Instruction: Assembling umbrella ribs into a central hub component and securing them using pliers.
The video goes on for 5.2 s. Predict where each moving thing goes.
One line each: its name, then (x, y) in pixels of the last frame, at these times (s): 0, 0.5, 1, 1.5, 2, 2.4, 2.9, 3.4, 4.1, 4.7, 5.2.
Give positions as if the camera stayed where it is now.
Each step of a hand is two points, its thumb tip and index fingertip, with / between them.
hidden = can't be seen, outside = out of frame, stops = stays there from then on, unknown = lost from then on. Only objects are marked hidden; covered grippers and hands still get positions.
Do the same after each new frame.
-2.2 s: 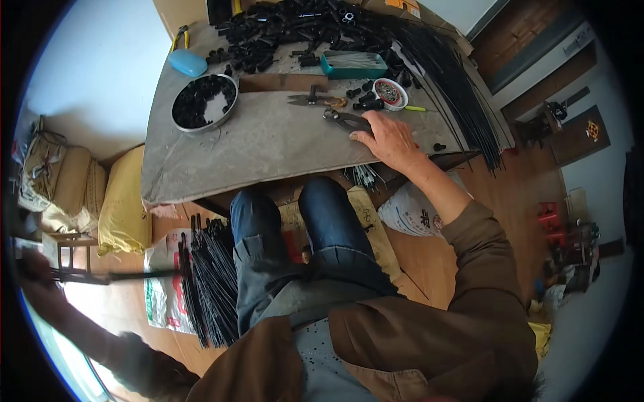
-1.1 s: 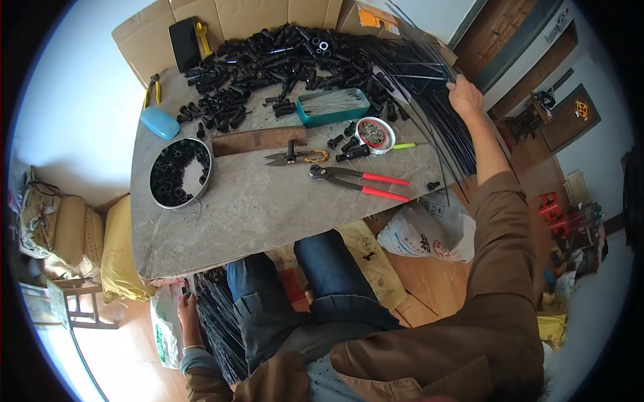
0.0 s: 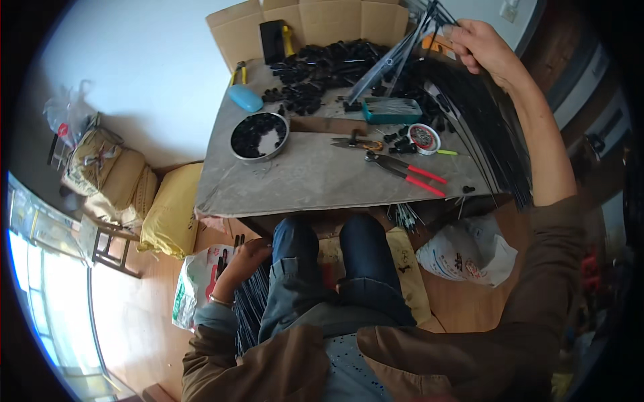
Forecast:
bundle of thin black umbrella ribs: (443, 35) (348, 60) (298, 94) (311, 79) (330, 95) (335, 110) (311, 149) (335, 153) (329, 159) (326, 153) (325, 153)
left hand: (268, 251)/(268, 245) (263, 271)/(263, 262) (267, 128)/(313, 131) (308, 53)/(335, 63) (337, 77)/(352, 81) (347, 99)/(363, 99) (328, 174)/(349, 168) (346, 181)/(353, 180) (331, 157)/(331, 111) (340, 136)/(347, 133) (343, 133)/(350, 132)
right hand: (444, 28)/(458, 44) (331, 53)/(337, 64) (293, 119)/(297, 112) (345, 188)/(342, 173) (398, 181)/(401, 163) (396, 143)/(398, 116) (320, 126)/(316, 112) (335, 90)/(315, 90) (320, 168)/(307, 161) (394, 105)/(398, 104) (372, 116)/(367, 111)

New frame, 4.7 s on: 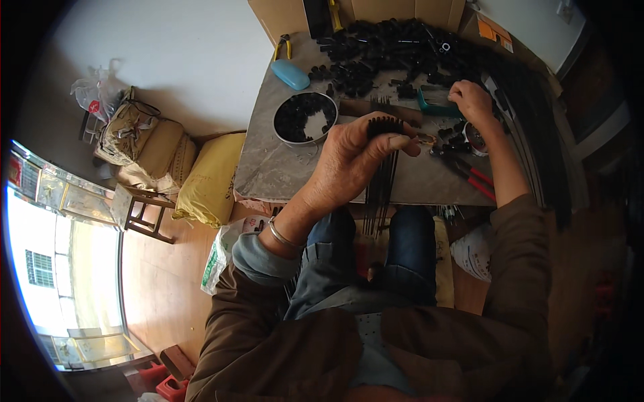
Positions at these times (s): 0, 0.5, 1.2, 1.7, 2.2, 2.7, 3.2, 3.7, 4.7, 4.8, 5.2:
bundle of thin black umbrella ribs: (383, 156) (382, 155) (383, 160) (384, 161) (388, 164) (387, 165) (388, 172) (386, 174) (401, 170) (402, 165) (392, 166)
thin metal wire: hidden (423, 123) (412, 124) (411, 124) (414, 121) (414, 124) (410, 129) (401, 131) hidden hidden hidden
left hand: (401, 139)/(408, 134) (404, 136)/(411, 134) (406, 140)/(413, 138) (407, 141)/(416, 138) (416, 140)/(421, 140) (416, 145)/(422, 141) (416, 158)/(417, 138) (408, 175)/(406, 138) (402, 205)/(396, 148) (402, 205)/(393, 149) (392, 208)/(385, 151)
right hand: (451, 96)/(455, 95) (438, 121)/(434, 115) (428, 133)/(420, 120) (429, 133)/(422, 121) (437, 131)/(433, 121) (430, 130)/(431, 121) (419, 140)/(430, 124) (402, 149)/(422, 127) (388, 109)/(385, 100) (382, 114)/(380, 106) (453, 98)/(456, 95)

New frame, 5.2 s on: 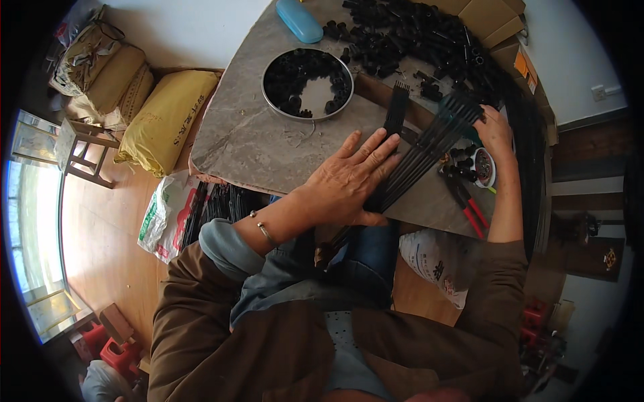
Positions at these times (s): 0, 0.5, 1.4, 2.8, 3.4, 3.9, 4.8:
bundle of thin black umbrella ribs: (397, 176) (396, 185) hidden (393, 182) (393, 183) (397, 198) (396, 201)
thin metal wire: hidden (503, 124) hidden hidden hidden (514, 172) (516, 182)
right hand: (473, 117)/(475, 115) (432, 101)/(429, 96) (427, 99)/(422, 95) (437, 104)/(433, 98) (423, 96)/(421, 93) (477, 116)/(477, 112) (481, 106)/(479, 100)

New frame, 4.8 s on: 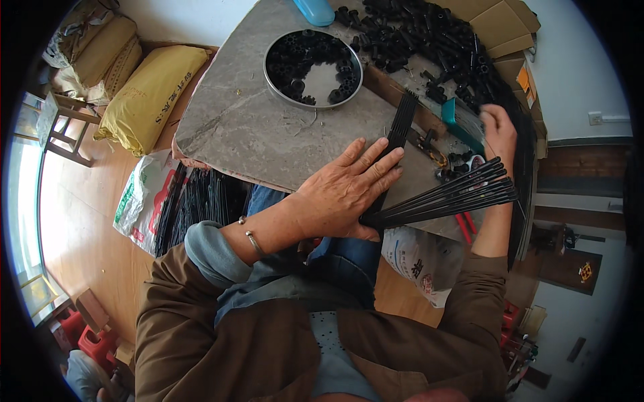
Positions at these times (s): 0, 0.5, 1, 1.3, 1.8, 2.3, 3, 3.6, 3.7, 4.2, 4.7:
bundle of thin black umbrella ribs: (392, 201) (393, 203) (392, 203) (391, 203) (392, 203) (391, 203) (390, 200) (317, 162) (302, 202) (312, 282) (444, 189)
thin metal wire: hidden (429, 109) (427, 107) (426, 106) (426, 106) (420, 99) hidden hidden hidden hidden hidden
right hand: (483, 114)/(482, 108) (447, 116)/(442, 110) (445, 115)/(440, 109) (445, 115)/(441, 109) (446, 115)/(441, 109) (440, 106)/(435, 100) (424, 119)/(412, 104) (355, 266)/(346, 260) (351, 268)/(347, 267) (338, 291)/(329, 277) (331, 257)/(341, 242)

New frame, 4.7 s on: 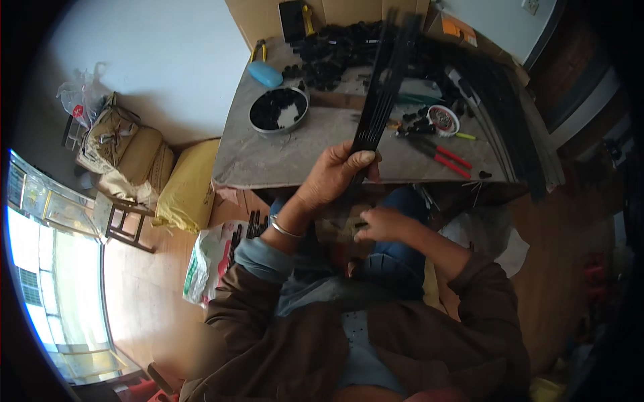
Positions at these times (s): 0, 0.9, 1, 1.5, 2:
bundle of thin black umbrella ribs: (372, 126) (364, 200) (381, 203) (364, 225) (368, 234)
left hand: (373, 159)/(378, 165) (374, 195)/(383, 200) (378, 194)/(394, 206) (378, 197)/(380, 194) (377, 198)/(379, 180)
right hand: (358, 244)/(366, 232) (384, 235)/(375, 233) (428, 156)/(405, 151) (422, 161)/(409, 145) (395, 182)/(393, 184)

